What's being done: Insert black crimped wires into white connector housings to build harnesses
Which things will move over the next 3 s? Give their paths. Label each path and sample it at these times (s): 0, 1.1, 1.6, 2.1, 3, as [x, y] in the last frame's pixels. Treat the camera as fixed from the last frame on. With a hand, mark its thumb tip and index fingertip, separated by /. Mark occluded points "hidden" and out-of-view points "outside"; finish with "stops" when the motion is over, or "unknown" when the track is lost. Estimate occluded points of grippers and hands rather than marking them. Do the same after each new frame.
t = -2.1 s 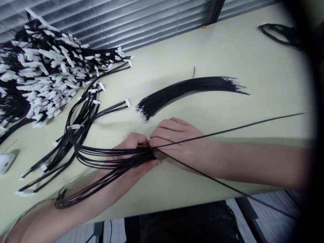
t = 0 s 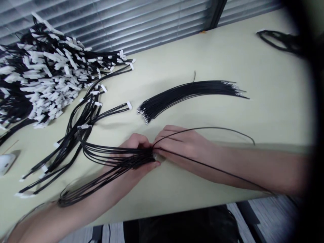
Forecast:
black crimped wire: hidden [220, 120] [195, 119] hidden hidden
black crimped wire: hidden [185, 78] [188, 76] [193, 73] [223, 153]
right hand: [158, 150]/[154, 156] [190, 80]/[177, 78] unknown

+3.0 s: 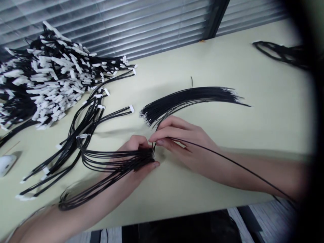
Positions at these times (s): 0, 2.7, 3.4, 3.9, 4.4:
black wire harness with white connectors: [129, 161] [128, 166] [126, 174] [119, 165] [126, 167]
black crimped wire: [225, 158] [233, 158] hidden hidden hidden
left hand: [155, 159]/[147, 146] [152, 160]/[154, 148] [156, 164]/[156, 159] [146, 149]/[141, 139] [151, 160]/[151, 145]
right hand: [162, 139]/[151, 145] [159, 134]/[155, 131] outside/[185, 21] [176, 121]/[164, 124] [174, 122]/[172, 127]

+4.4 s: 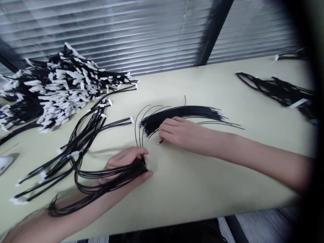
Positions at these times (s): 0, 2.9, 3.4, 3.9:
pair of black crimped wires: [202, 123] [180, 134] [187, 131] [185, 134]
right hand: [169, 135]/[167, 139] [148, 162]/[145, 160] [159, 154]/[160, 162] [164, 156]/[159, 164]

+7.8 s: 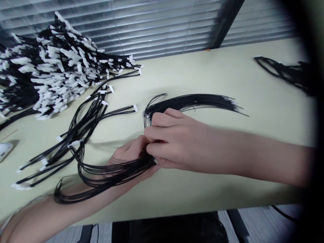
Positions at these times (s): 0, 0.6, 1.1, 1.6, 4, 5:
black crimped wire: hidden hidden hidden [196, 109] [163, 117] hidden
left hand: [155, 160]/[152, 144] [157, 161]/[161, 152] [157, 161]/[155, 143] [157, 161]/[155, 143] [157, 160]/[159, 146] [157, 161]/[154, 137]
right hand: [154, 148]/[161, 156] [178, 95]/[170, 106] [180, 116]/[176, 123] [169, 115]/[171, 122] [168, 118]/[165, 126] [179, 124]/[178, 129]

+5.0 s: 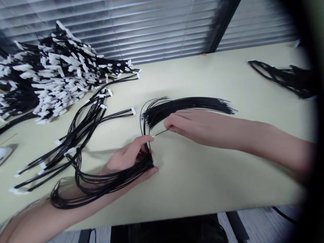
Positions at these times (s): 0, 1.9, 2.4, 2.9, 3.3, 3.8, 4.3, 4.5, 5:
black wire harness with white connectors: [128, 174] hidden hidden [119, 175] [96, 154] [114, 131] [153, 162] [145, 136] [174, 106]
black crimped wire: [185, 111] hidden [168, 123] [180, 132] [196, 143] hidden hidden hidden hidden

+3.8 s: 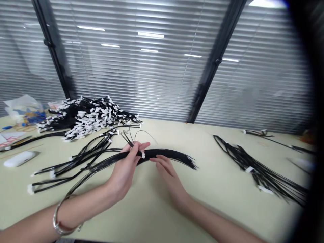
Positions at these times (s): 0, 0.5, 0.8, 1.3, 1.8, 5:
black wire harness with white connectors: [119, 157] [131, 182] [132, 167] [155, 153] [142, 151] hidden
left hand: [138, 143]/[142, 147] [154, 169]/[153, 184] [143, 153]/[145, 170] [143, 151]/[147, 160] [132, 149]/[136, 161] unknown
right hand: [157, 164]/[151, 160] [147, 170]/[148, 178] [161, 155]/[159, 156] [187, 141]/[182, 141] [181, 144]/[173, 146] unknown

